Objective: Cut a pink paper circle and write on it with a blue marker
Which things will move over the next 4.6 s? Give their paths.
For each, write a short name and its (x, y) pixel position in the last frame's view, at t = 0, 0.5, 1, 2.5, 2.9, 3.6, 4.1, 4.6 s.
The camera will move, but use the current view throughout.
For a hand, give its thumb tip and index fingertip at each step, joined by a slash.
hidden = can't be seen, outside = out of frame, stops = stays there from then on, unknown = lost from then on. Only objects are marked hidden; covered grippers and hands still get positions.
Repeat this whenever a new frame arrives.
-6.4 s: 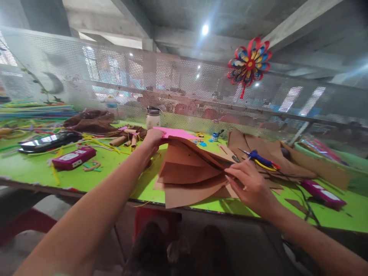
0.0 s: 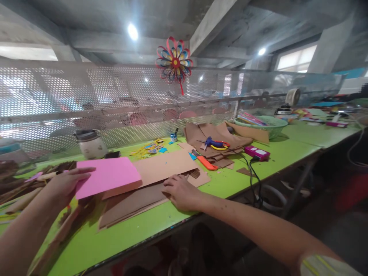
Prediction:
pink paper sheet: (108, 176) (128, 181) (149, 187) (143, 191) stops
large tan paper sheet: (158, 168) (116, 184) stops
fringed brown paper piece: hidden hidden hidden (195, 160) (166, 170) (146, 172) (148, 175) (148, 175)
right hand: (168, 197)/(164, 196) (176, 191)/(170, 193) (196, 176)/(195, 171) (204, 166)/(200, 165) (176, 173)/(174, 175) (155, 178)/(152, 176) (158, 181)/(154, 180) (159, 179)/(160, 183)

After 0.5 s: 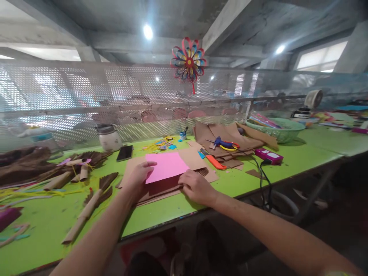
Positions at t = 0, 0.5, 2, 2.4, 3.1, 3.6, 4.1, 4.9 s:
pink paper sheet: (144, 170) (162, 176) (157, 179) stops
fringed brown paper piece: hidden hidden (206, 156) (177, 163) (159, 164) (160, 167) stops
right hand: (185, 184)/(180, 186) (205, 172)/(204, 168) (214, 163)/(210, 161) (186, 167)/(184, 168) (166, 170)/(164, 168) (169, 173)/(166, 172) (171, 171)/(171, 175) (169, 177)/(170, 180)

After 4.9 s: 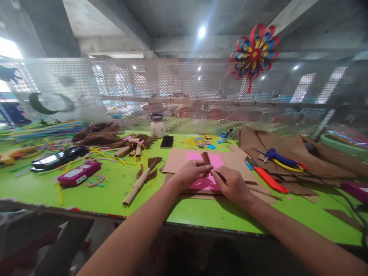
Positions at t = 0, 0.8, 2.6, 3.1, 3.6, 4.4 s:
pink paper sheet: (204, 178) (204, 178) (204, 178) (204, 178) (204, 178) (211, 167)
fringed brown paper piece: (208, 162) (206, 161) (287, 177) hidden hidden hidden
left hand: (216, 168)/(213, 170) (215, 166)/(210, 169) (215, 168)/(212, 171) (216, 170)/(212, 173) (215, 168)/(211, 172) (190, 154)/(188, 152)
right hand: (213, 174)/(212, 178) (212, 173)/(212, 177) (291, 182)/(295, 182) (280, 176)/(282, 172) (281, 174)/(287, 176) (220, 163)/(220, 162)

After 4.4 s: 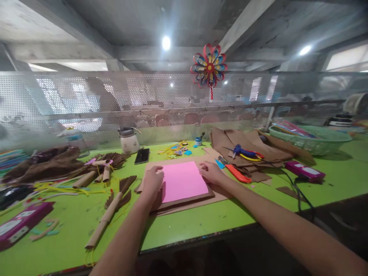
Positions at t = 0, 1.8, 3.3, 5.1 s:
pink paper sheet: (183, 181) (183, 190) hidden (190, 204)
right hand: (197, 170)/(197, 168) (196, 180)/(191, 170) (181, 161)/(188, 161) unknown

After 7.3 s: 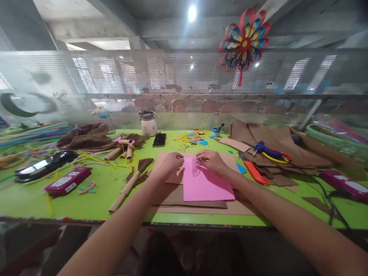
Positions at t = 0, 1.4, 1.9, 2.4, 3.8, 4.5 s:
clear plastic protractor: (194, 166) (188, 168) (187, 167) (186, 165) hidden (188, 169)
left hand: (186, 157)/(184, 155) (190, 166)/(189, 166) unknown
right hand: (200, 161)/(195, 162) (189, 172)/(185, 162) (196, 171)/(194, 174) unknown

